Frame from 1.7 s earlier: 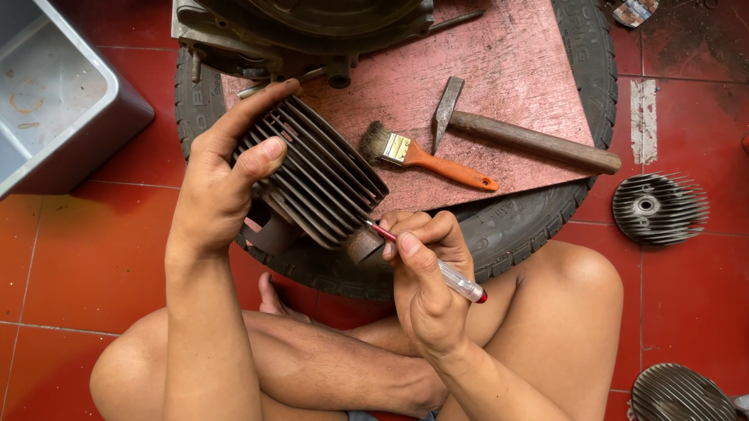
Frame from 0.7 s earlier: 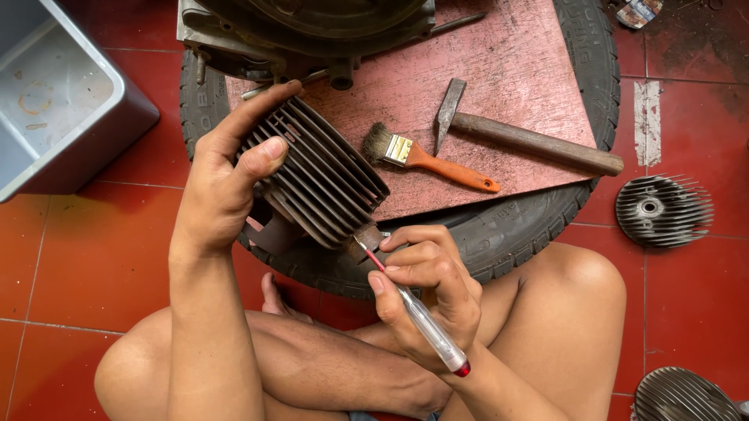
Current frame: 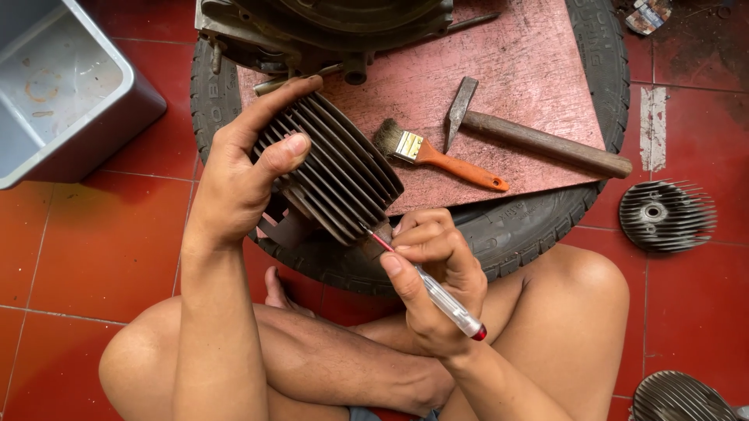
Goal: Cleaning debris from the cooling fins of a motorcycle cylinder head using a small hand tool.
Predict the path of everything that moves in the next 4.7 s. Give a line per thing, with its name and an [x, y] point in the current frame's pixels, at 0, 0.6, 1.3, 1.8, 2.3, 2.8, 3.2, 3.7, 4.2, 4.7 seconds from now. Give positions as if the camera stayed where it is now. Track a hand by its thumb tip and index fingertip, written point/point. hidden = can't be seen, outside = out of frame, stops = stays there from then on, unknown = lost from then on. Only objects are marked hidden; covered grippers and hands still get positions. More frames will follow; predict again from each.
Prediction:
finned metal engine cylinder: [326, 171] [328, 170] [330, 173] [339, 180] [322, 171] [321, 170] [317, 172] [330, 173] [305, 169] [305, 174]
small red screwdriver with clear handle: [426, 282] [410, 307] [402, 297] [456, 296] [450, 273] [456, 271] [478, 262] [515, 240] [555, 216] [541, 200]
left hand: [303, 146]/[312, 88] [297, 142]/[311, 84] [302, 145]/[315, 86] [328, 166]/[322, 99] [287, 144]/[289, 91] [281, 144]/[289, 90] [277, 145]/[289, 92] [318, 166]/[291, 109] [276, 174]/[231, 138] [306, 193]/[233, 164]
right hand: [387, 264]/[405, 266] [373, 280]/[396, 284] [364, 268]/[384, 273] [416, 281]/[449, 280] [423, 277]/[445, 252] [428, 267]/[453, 253] [452, 258]/[480, 247] [495, 233]/[522, 225] [547, 212]/[569, 204] [533, 207]/[552, 187]

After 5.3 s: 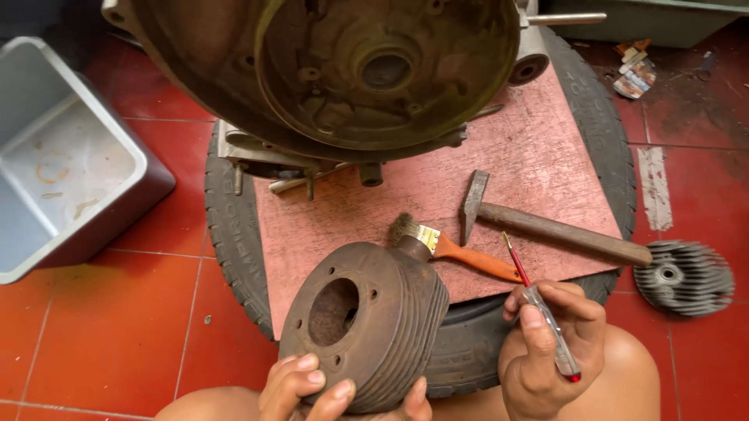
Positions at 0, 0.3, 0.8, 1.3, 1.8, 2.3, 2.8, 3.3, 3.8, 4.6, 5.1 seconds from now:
finned metal engine cylinder: [364, 325] [333, 285] [294, 194] [311, 161] [308, 197] [293, 228] [282, 256] [278, 242] [273, 282] [275, 284] [281, 286]
small red screwdriver with clear handle: [538, 304] [507, 282] [418, 200] [398, 165] [404, 179] [398, 231] [391, 287] [389, 306] [392, 309] [419, 319] [422, 327]
left hand: [354, 380]/[345, 390] [351, 331]/[263, 300] [289, 189]/[256, 167] [321, 147]/[286, 134] [335, 219]/[301, 160] [265, 206]/[272, 182] [235, 266]/[271, 232] [252, 237]/[261, 222] [221, 271]/[246, 247] [217, 290]/[245, 253] [201, 300]/[244, 258]
right hand: [530, 313]/[549, 295] [499, 282]/[511, 266] [407, 193]/[413, 193] [379, 165]/[384, 155] [390, 175]/[396, 169] [379, 226]/[395, 221] [376, 290]/[390, 280] [370, 305]/[385, 300] [377, 306]/[385, 294] [389, 326]/[393, 309] [393, 336]/[400, 322]

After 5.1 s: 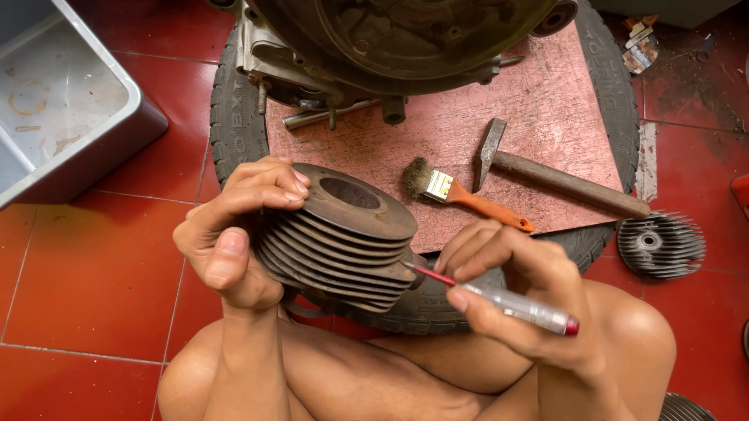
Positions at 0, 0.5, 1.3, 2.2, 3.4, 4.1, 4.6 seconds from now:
finned metal engine cylinder: [337, 240] [344, 240] [345, 225] [347, 232] stops
small red screwdriver with clear handle: [491, 296] [488, 291] [493, 300] [467, 336] [458, 336] [467, 314] [483, 333]
left hand: [247, 246]/[293, 203] [241, 240]/[293, 199] [266, 198]/[306, 161] [257, 222]/[302, 174] [253, 224]/[301, 184] [260, 212]/[308, 171] [257, 218]/[304, 170]
right hand: [454, 304]/[467, 289] [458, 293]/[472, 284] [464, 299]/[482, 289] [434, 318]/[458, 325] [421, 321]/[440, 319] [433, 307]/[449, 307] [450, 320]/[476, 319]

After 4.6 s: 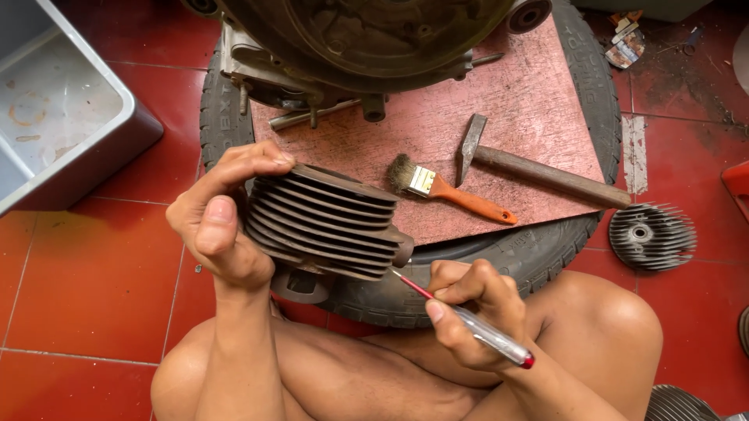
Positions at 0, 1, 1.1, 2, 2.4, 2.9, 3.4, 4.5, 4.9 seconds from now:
small red screwdriver with clear handle: [462, 317] [456, 317] [445, 310] [471, 298] [463, 301] [469, 303] [458, 296] stops
left hand: [233, 213]/[280, 167] [228, 215]/[279, 170] [231, 217]/[279, 171] [229, 217]/[283, 170] [231, 218]/[282, 171] [226, 219]/[280, 173] [227, 219]/[280, 173] [216, 223]/[275, 177] [216, 224]/[274, 178]
right hand: [431, 307]/[454, 303] [428, 308]/[454, 307] [412, 303]/[433, 298] [445, 294]/[469, 286] [433, 296]/[456, 290] [446, 297]/[466, 292] [427, 289]/[444, 282] stops

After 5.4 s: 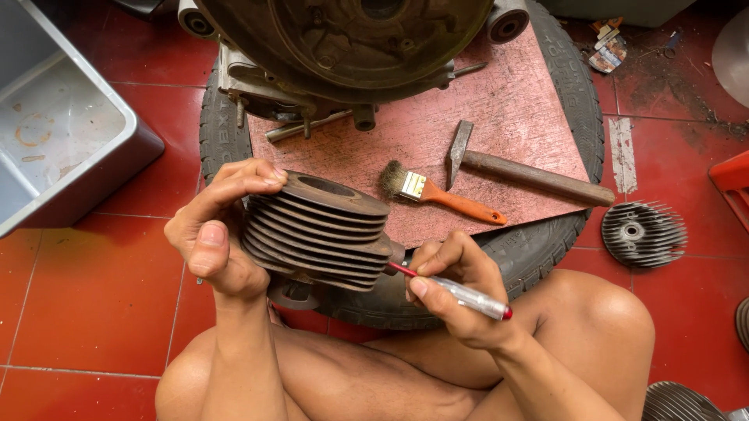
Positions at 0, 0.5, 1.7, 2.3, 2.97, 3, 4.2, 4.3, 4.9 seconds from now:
small red screwdriver with clear handle: [449, 289] [449, 288] [454, 283] [453, 277] [454, 291] [457, 293] [504, 258] [511, 253] [501, 258]
left hand: [207, 235]/[274, 191] [214, 233]/[273, 190] [221, 241]/[277, 192] [221, 239]/[271, 195] [211, 239]/[272, 198] [211, 238]/[272, 198] [229, 233]/[275, 197] [228, 234]/[275, 196] [234, 209]/[264, 174]
right hand: [418, 289]/[433, 278] [417, 288]/[434, 279] [422, 277]/[438, 272] [413, 270]/[436, 266] [422, 286]/[439, 282] [425, 286]/[442, 282] [474, 242]/[491, 241] [488, 241]/[505, 238] [472, 244]/[497, 233]

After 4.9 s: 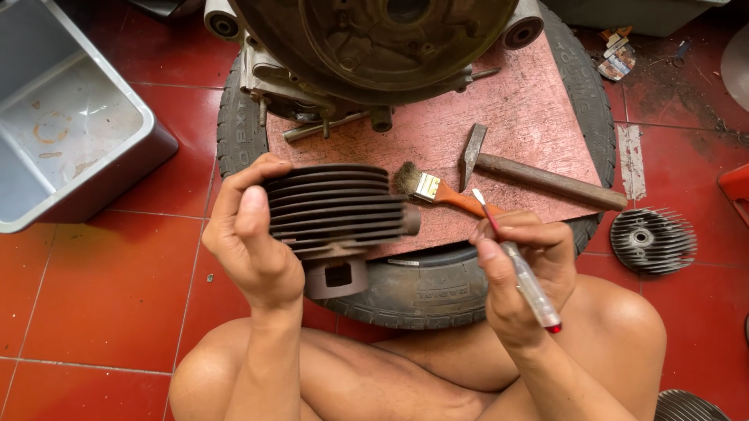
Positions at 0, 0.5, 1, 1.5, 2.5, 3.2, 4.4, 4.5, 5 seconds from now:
finned metal engine cylinder: [334, 216] [324, 249] [360, 229] [356, 245] [359, 234] [364, 254] [321, 201] [320, 205] [347, 190]
small red screwdriver with clear handle: [515, 260] [455, 299] [478, 220] [467, 226] [505, 302] [442, 287] [418, 234] [416, 255] [433, 231]
left hand: [257, 202]/[286, 169] [222, 225]/[258, 190] [346, 256]/[313, 184] [258, 249]/[307, 208] [273, 190]/[316, 187] [286, 265]/[349, 200] [183, 188]/[273, 151] [182, 181]/[281, 142] [277, 153]/[319, 135]
right hand: [486, 246]/[511, 235] [411, 315]/[432, 284] [424, 239]/[467, 193] [434, 219]/[445, 195] [487, 311]/[474, 288] [372, 318]/[434, 270] [377, 245]/[407, 220] [365, 257]/[403, 240] [380, 226]/[414, 212]

